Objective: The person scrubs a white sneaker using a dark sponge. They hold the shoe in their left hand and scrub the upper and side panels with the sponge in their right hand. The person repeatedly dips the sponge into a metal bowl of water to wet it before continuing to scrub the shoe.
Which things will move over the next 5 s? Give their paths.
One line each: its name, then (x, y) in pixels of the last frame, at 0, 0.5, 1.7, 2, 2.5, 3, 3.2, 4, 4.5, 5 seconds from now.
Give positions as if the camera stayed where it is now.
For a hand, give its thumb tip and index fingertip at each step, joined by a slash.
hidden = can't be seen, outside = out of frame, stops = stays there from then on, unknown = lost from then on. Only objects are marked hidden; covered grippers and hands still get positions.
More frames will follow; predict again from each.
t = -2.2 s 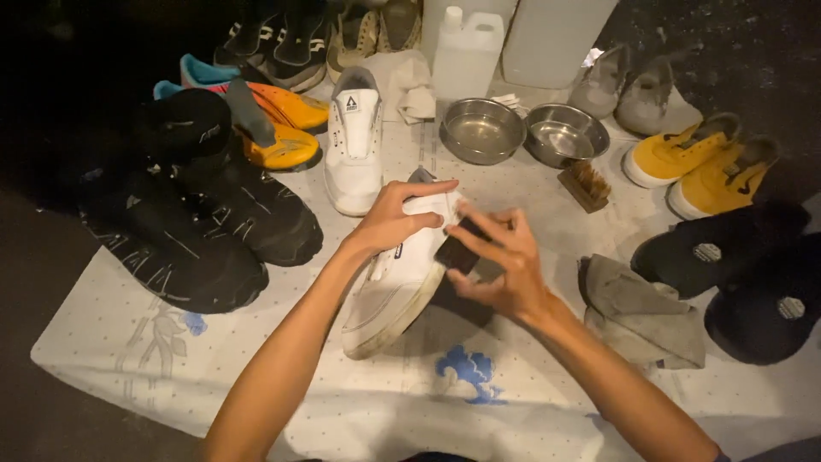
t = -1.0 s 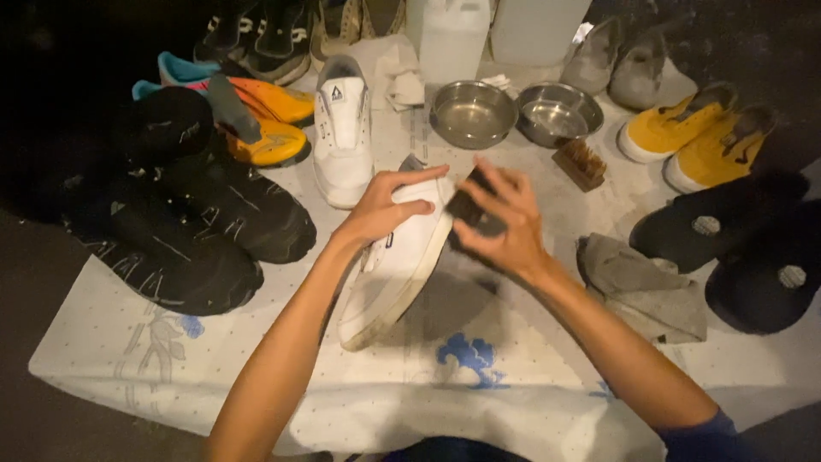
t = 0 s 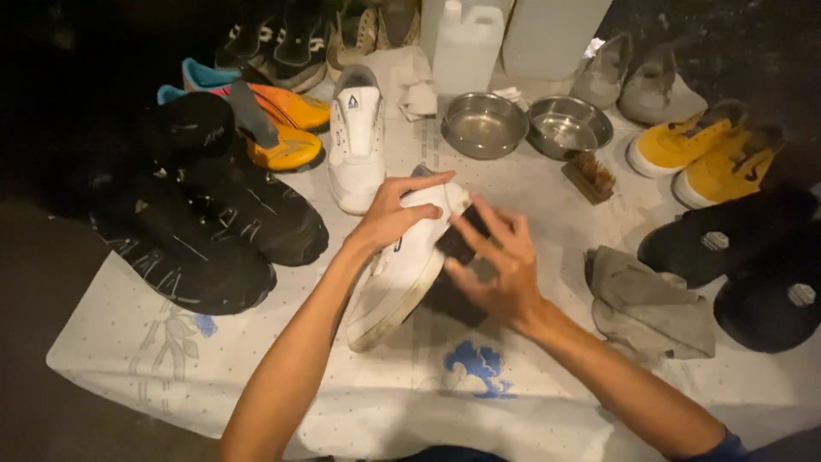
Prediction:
dark scrubbing sponge: (464, 236) (461, 244) (474, 219) (479, 210) (477, 214) (484, 201) (485, 198) (485, 204) (488, 194) (488, 195)
left hand: (441, 211)/(451, 172) (441, 211)/(451, 172) (441, 212)/(453, 177) (439, 211)/(453, 178) (445, 213)/(458, 177) (452, 219)/(468, 179) (451, 218)/(466, 178) (453, 220)/(468, 180) (453, 219)/(467, 177) (447, 218)/(461, 175)
right hand: (447, 260)/(451, 218) (448, 270)/(450, 227) (457, 244)/(458, 203) (461, 230)/(467, 188) (461, 241)/(462, 200) (469, 228)/(464, 193) (466, 226)/(464, 188) (470, 233)/(467, 194) (476, 215)/(475, 182) (473, 207)/(478, 177)

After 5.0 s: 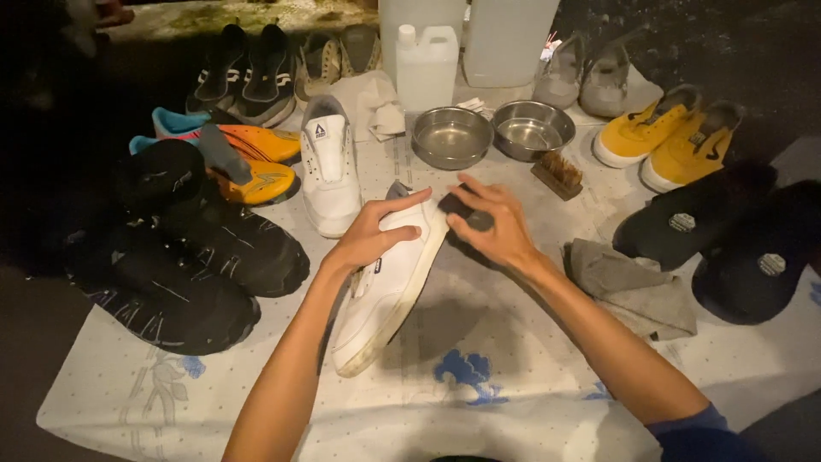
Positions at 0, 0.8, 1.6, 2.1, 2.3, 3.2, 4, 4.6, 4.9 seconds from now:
dark scrubbing sponge: (459, 205) (456, 215) (457, 212) (452, 199) (448, 199) (449, 214) stops
right hand: (447, 218)/(447, 189) (438, 233)/(443, 195) (448, 220)/(442, 191) (454, 192)/(439, 185) (446, 194)/(437, 182) (439, 227)/(433, 197) (439, 240)/(435, 204) (443, 235)/(441, 197) (439, 231)/(438, 195)

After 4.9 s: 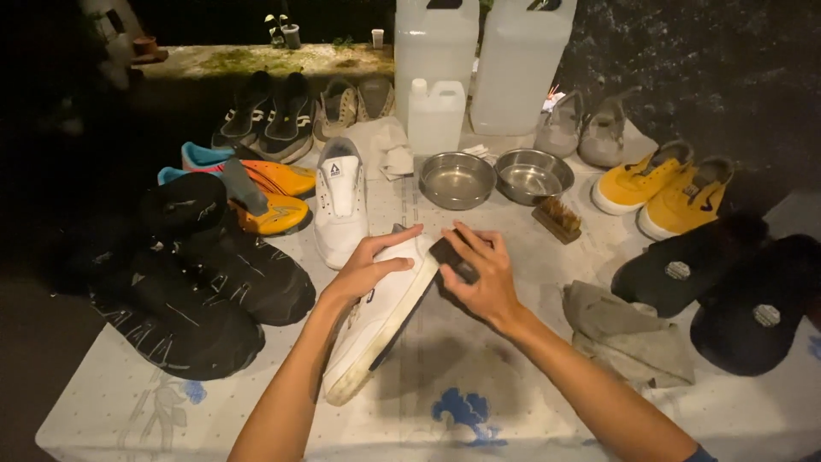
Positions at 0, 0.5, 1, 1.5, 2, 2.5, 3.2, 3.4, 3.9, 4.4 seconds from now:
dark scrubbing sponge: (453, 255) (439, 276) (446, 265) (454, 249) (453, 246) (457, 242) (455, 248) (456, 245) (443, 273) (452, 254)
right hand: (442, 266)/(443, 232) (425, 302)/(423, 256) (432, 292)/(428, 250) (447, 260)/(446, 228) (447, 262)/(444, 229) (460, 240)/(449, 223) (446, 266)/(444, 231) (448, 260)/(451, 227) (431, 296)/(426, 254) (439, 277)/(438, 240)

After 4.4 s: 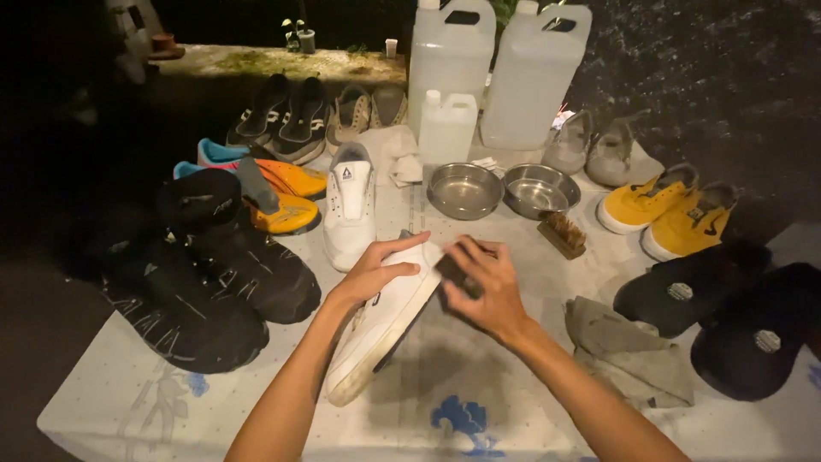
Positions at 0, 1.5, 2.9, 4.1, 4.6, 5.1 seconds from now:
dark scrubbing sponge: (458, 263) (457, 245) (461, 247) (464, 247) (447, 268) (457, 254)
right hand: (444, 285)/(445, 249) (461, 241)/(449, 231) (462, 242)/(457, 232) (454, 257)/(456, 232) (433, 295)/(431, 256) (448, 270)/(449, 238)

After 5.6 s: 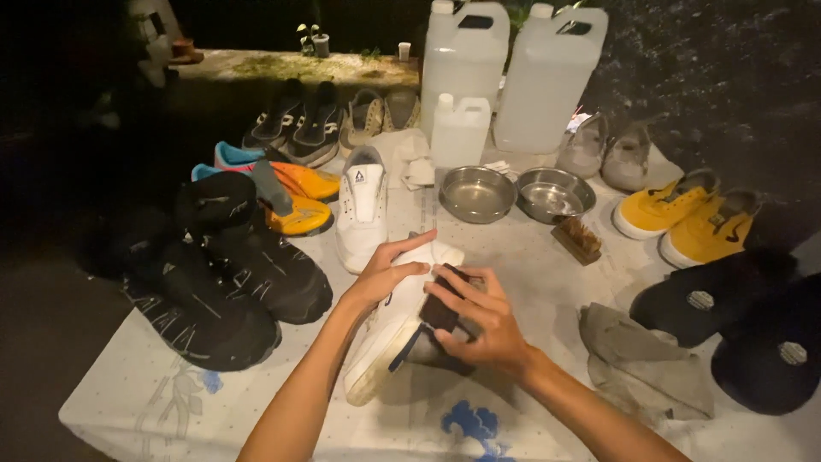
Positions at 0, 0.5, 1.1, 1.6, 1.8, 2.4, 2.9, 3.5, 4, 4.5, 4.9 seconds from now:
dark scrubbing sponge: (444, 299) (450, 287) (437, 299) (444, 296) (444, 295) (445, 298) (456, 291) (467, 276) (473, 263) stops
right hand: (431, 330)/(426, 287) (435, 311)/(436, 272) (422, 326)/(421, 283) (427, 321)/(426, 283) (426, 322)/(425, 285) (431, 328)/(425, 290) (443, 311)/(439, 281) (448, 299)/(447, 266) (452, 283)/(455, 251) stops

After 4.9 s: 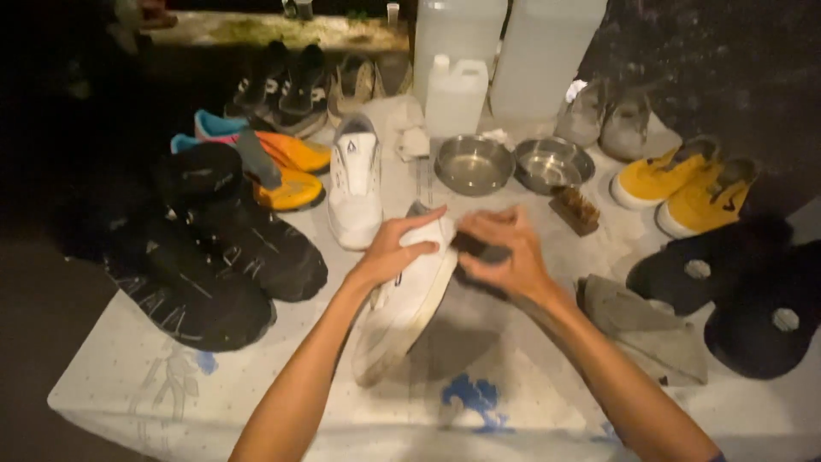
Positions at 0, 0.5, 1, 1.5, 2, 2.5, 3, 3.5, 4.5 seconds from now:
dark scrubbing sponge: (478, 239) (481, 231) (475, 235) (471, 246) (472, 248) (468, 253) (470, 240) (464, 252) (446, 281)
right hand: (455, 260)/(459, 225) (461, 254)/(463, 221) (454, 263)/(457, 229) (450, 278)/(453, 242) (453, 278)/(453, 244) (453, 277)/(447, 246) (453, 271)/(451, 237) (444, 282)/(446, 244) (426, 314)/(423, 272)

